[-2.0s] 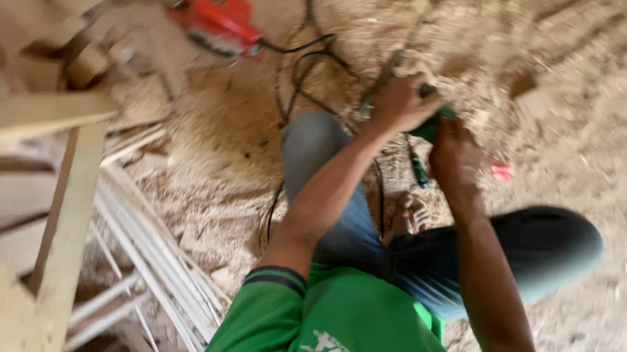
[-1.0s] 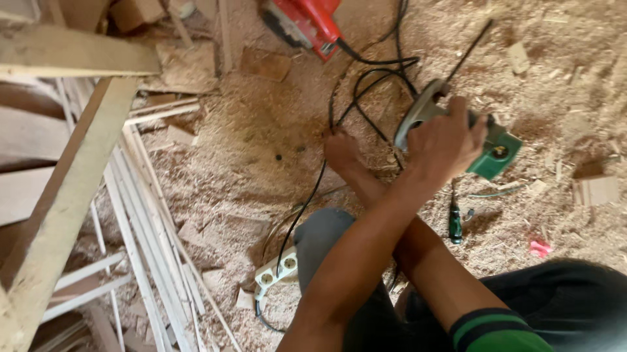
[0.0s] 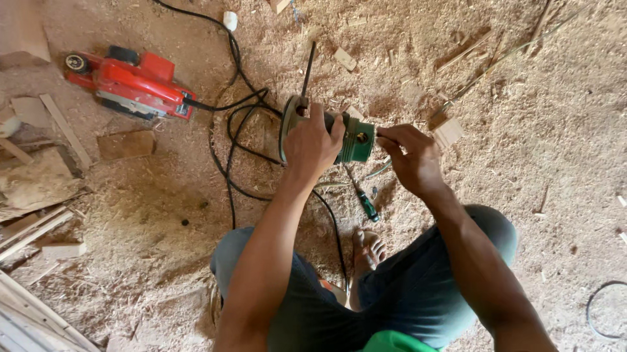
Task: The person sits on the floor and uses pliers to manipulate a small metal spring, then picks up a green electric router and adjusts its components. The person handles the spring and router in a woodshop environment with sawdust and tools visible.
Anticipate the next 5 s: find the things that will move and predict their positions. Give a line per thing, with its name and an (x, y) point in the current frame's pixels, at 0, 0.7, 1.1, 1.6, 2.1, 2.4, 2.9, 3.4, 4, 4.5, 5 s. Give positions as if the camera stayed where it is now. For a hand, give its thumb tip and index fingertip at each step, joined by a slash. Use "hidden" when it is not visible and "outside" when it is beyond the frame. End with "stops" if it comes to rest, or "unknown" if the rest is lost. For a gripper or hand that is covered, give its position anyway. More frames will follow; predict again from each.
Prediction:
left hand: (339, 114)/(320, 111) (339, 116)/(321, 114) (340, 115)/(322, 115) (339, 116)/(323, 114) (341, 116)/(324, 114) (344, 118)/(326, 115) (341, 117)/(324, 114) (333, 112)/(315, 109) (330, 113)/(314, 114) (330, 113)/(311, 113) (318, 120)/(301, 120)
right hand: (380, 136)/(380, 133) (361, 140)/(359, 140) (362, 144)/(359, 142) (374, 150)/(369, 136) (376, 132)/(369, 136) (369, 143)/(370, 143) (362, 141)/(368, 141) (349, 131)/(361, 134) (356, 129)/(361, 127) (356, 137)/(359, 129) (368, 203)/(377, 192)

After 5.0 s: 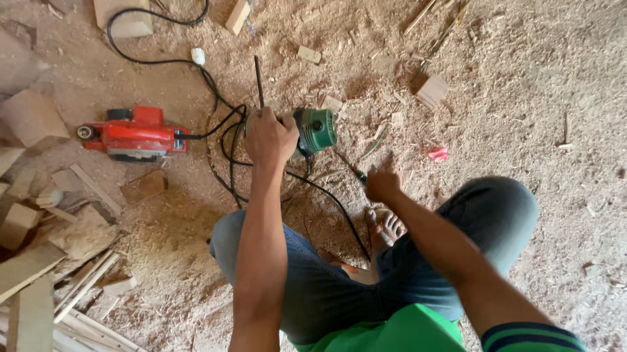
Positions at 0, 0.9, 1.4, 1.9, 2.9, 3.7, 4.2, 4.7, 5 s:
green electric router: (299, 131) (294, 123) (291, 121) (294, 121) (282, 130) stops
green-handled screwdriver: (361, 176) (406, 124) (332, 93) (320, 89) (283, 112) hidden hidden hidden hidden
left hand: (284, 114)/(271, 118) (312, 130)/(302, 111) (313, 129)/(306, 113) (313, 129)/(306, 115) (313, 130)/(299, 118) (318, 130)/(295, 117) stops
right hand: (369, 186)/(376, 173) (422, 112)/(432, 81) (346, 90)/(343, 63) (309, 80)/(325, 58) (283, 113)/(282, 81) (288, 110)/(279, 74) (287, 106)/(292, 83) (278, 95)/(276, 79) (283, 109)/(263, 70)

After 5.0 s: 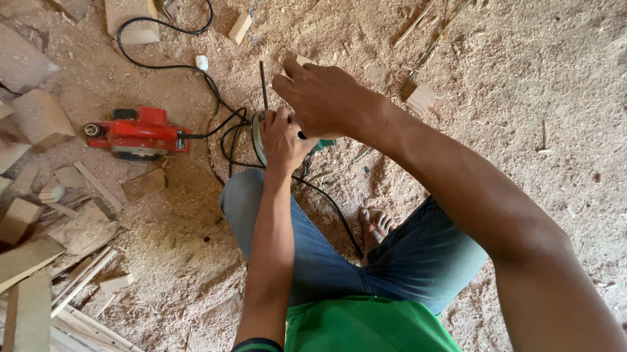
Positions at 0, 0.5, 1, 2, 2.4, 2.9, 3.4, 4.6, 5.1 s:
right hand: (295, 115)/(277, 80) (292, 105)/(290, 74) (296, 89)/(299, 68) (311, 119)/(315, 122) (316, 113)/(323, 114) (315, 119)/(316, 115) (295, 105)/(294, 89) (310, 106)/(297, 100) (307, 132)/(287, 95)

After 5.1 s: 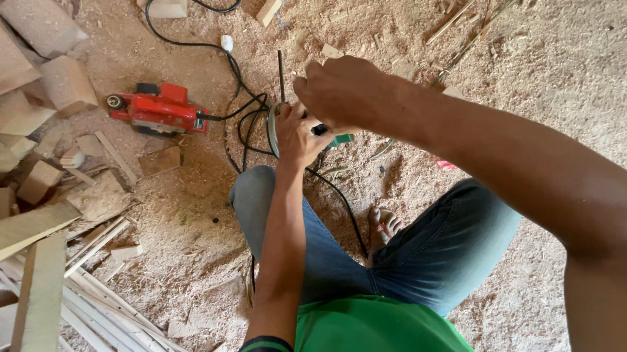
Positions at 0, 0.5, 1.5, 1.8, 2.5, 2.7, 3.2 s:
green-handled screwdriver: hidden hidden hidden hidden (411, 95) (386, 139) (338, 130)
left hand: (341, 134)/(321, 119) (338, 131)/(321, 112) (337, 132)/(326, 120) (338, 134)/(327, 122) (283, 110)/(270, 114) (279, 115)/(271, 130) (295, 110)/(289, 119)
right hand: (330, 127)/(313, 86) (322, 116)/(299, 87) (332, 97)/(337, 97) (333, 99)/(338, 100) (390, 112)/(409, 119) (373, 122)/(371, 135) (328, 157)/(328, 150)

